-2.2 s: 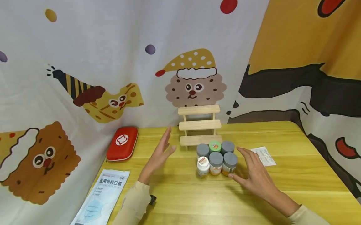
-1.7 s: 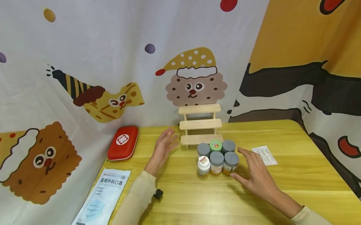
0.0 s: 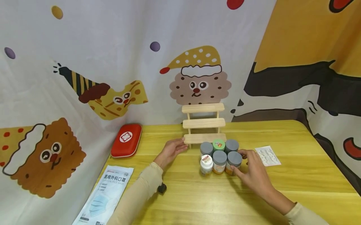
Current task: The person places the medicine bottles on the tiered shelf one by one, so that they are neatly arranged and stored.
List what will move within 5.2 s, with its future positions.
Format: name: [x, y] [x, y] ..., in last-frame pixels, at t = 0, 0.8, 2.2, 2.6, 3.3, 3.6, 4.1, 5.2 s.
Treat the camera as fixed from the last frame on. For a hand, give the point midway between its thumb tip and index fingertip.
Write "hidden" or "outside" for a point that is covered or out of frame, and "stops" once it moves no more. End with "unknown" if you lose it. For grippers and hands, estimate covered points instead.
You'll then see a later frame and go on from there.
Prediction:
gray-capped medicine bottle: [234, 162] [239, 160] [210, 121] [200, 110] [192, 99] stops
right hand: [237, 160] [243, 158] [213, 115] [203, 104] [194, 95] [193, 95] [192, 93] [204, 105]

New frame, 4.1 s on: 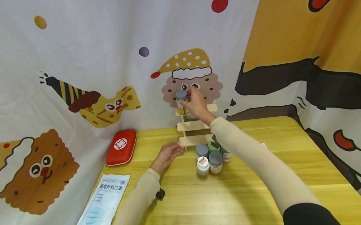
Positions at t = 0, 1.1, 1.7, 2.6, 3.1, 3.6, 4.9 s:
right hand: [184, 96] [196, 107] [205, 128] [215, 156] [217, 159] [217, 161] [220, 154]

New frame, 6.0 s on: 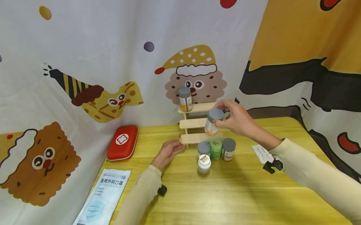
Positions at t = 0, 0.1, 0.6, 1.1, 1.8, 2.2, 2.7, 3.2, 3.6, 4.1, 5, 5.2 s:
gray-capped medicine bottle: [214, 122] [213, 119] [207, 103] [203, 99] [200, 99] stops
right hand: [216, 116] [215, 112] [209, 97] [204, 94] [202, 91] [201, 91] [201, 92] [206, 99] [208, 108] [209, 124] [212, 145] [212, 150]

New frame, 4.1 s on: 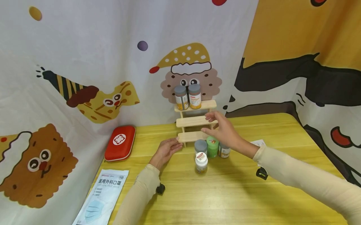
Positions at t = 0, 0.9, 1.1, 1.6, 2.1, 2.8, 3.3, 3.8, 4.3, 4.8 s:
small white medicine bottle: [201, 162] [201, 162] [201, 162] [201, 162] [201, 161] [201, 162] [204, 163] [207, 154] [208, 138] [213, 119]
right hand: [205, 122] [208, 143] [208, 148] [206, 157] [203, 160] [203, 161] [207, 161] [209, 153] [211, 135] [217, 115]

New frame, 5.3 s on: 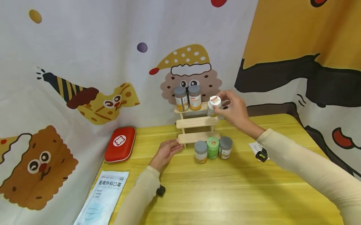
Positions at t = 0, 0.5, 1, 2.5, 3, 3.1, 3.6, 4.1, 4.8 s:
small white medicine bottle: [214, 106] [211, 97] [210, 96] stops
right hand: [218, 102] [215, 94] [213, 92] [214, 91] [218, 100] [219, 103] [218, 120] [220, 131] [224, 142]

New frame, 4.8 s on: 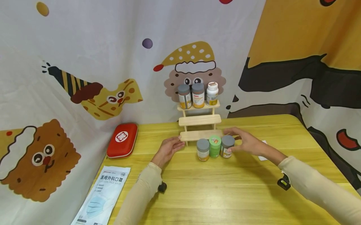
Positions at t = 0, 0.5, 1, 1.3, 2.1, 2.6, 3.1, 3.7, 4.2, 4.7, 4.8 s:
gray-capped medicine bottle: [227, 146] [227, 146] [227, 147] [228, 146] [233, 133] [226, 120] [209, 115] [194, 113] [188, 114] stops
right hand: [226, 141] [226, 142] [226, 143] [227, 142] [233, 127] [225, 114] [209, 110] [194, 107] [187, 109] stops

